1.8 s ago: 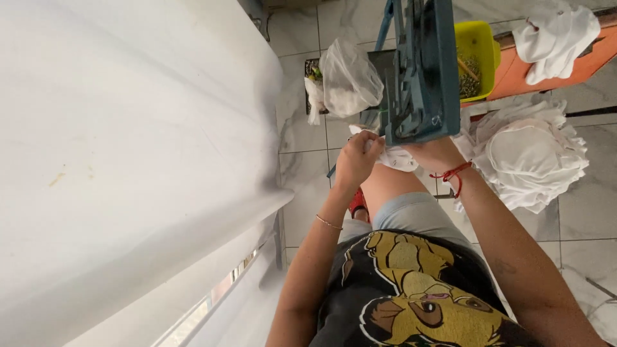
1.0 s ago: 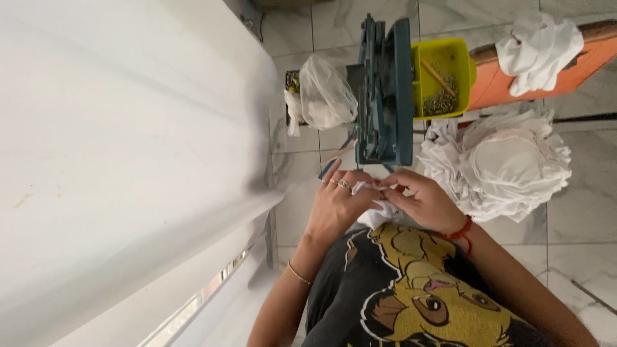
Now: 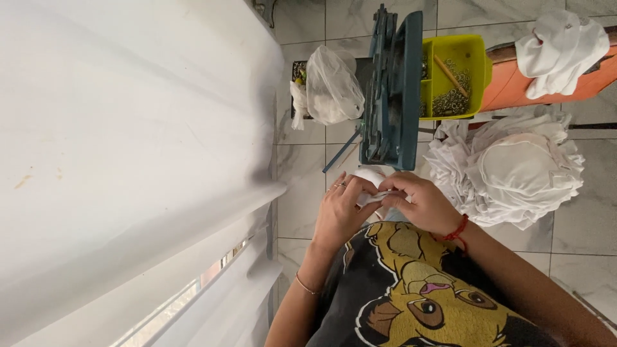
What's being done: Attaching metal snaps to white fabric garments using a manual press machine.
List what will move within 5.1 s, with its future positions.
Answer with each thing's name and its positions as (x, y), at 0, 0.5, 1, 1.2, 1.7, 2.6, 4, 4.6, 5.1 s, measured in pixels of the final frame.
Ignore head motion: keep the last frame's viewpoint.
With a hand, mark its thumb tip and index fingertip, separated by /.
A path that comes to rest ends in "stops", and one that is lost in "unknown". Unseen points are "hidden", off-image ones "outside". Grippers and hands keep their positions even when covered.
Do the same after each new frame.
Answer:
white garment with orange logo: (374, 188) (385, 186) (365, 180) (360, 185) (359, 186) (364, 188) (359, 187) (347, 187) (340, 191)
left hand: (383, 202)/(375, 190) (399, 203)/(382, 194) (370, 199)/(361, 189) (367, 202)/(359, 194) (362, 208)/(351, 199) (368, 205)/(356, 196) (361, 205)/(350, 196) (356, 203)/(345, 194) (346, 207)/(336, 198)
right hand: (381, 196)/(381, 190) (408, 169)/(404, 166) (409, 58)/(412, 62) (405, 60)/(410, 64) (414, 114)/(414, 123) (441, 98)/(443, 92) (445, 95)/(442, 97) (403, 131)/(403, 143) (381, 144)/(383, 153)

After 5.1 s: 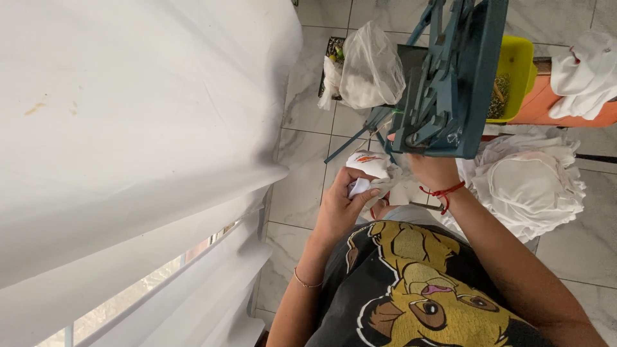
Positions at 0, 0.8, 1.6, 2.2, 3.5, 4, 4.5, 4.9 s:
white garment with orange logo: (371, 173) (363, 178) (379, 208) (423, 209) (443, 207) stops
left hand: (376, 191)/(365, 180) (358, 196)/(349, 188) (365, 219)/(360, 206) (428, 228)/(429, 219) (455, 227)/(440, 201) (458, 213)/(456, 205) (441, 205)/(438, 199) (438, 210)/(444, 194)
right hand: (413, 134)/(413, 144) (411, 172)/(408, 162) (447, 225)/(441, 226) (480, 234)/(477, 230) (498, 214)/(478, 213) (540, 221)/(501, 205) (503, 231)/(490, 207) (538, 223)/(531, 221)

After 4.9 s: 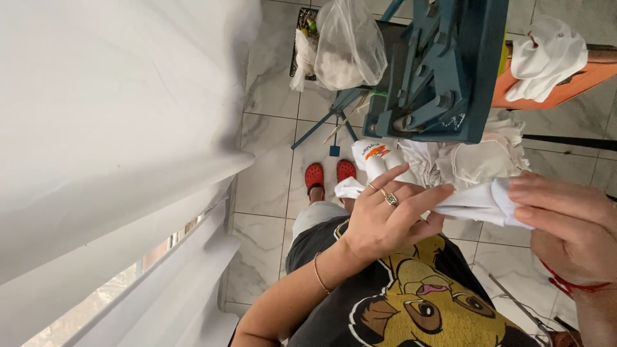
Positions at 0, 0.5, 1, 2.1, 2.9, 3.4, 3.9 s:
white garment with orange logo: (434, 193) (423, 207) (422, 213) (374, 168) (360, 141) (364, 141) (370, 145)
left hand: (433, 201)/(444, 186) (446, 226)/(457, 215) (452, 232)/(461, 219) (381, 165)/(383, 162) (373, 132)/(365, 138) (372, 132)/(363, 136) (370, 136)/(364, 141)
right hand: (525, 209)/(521, 208) (509, 233)/(509, 220) (502, 258)/(528, 244) (397, 163)/(395, 164) (376, 118)/(382, 107) (390, 114)/(400, 91) (392, 129)/(401, 98)

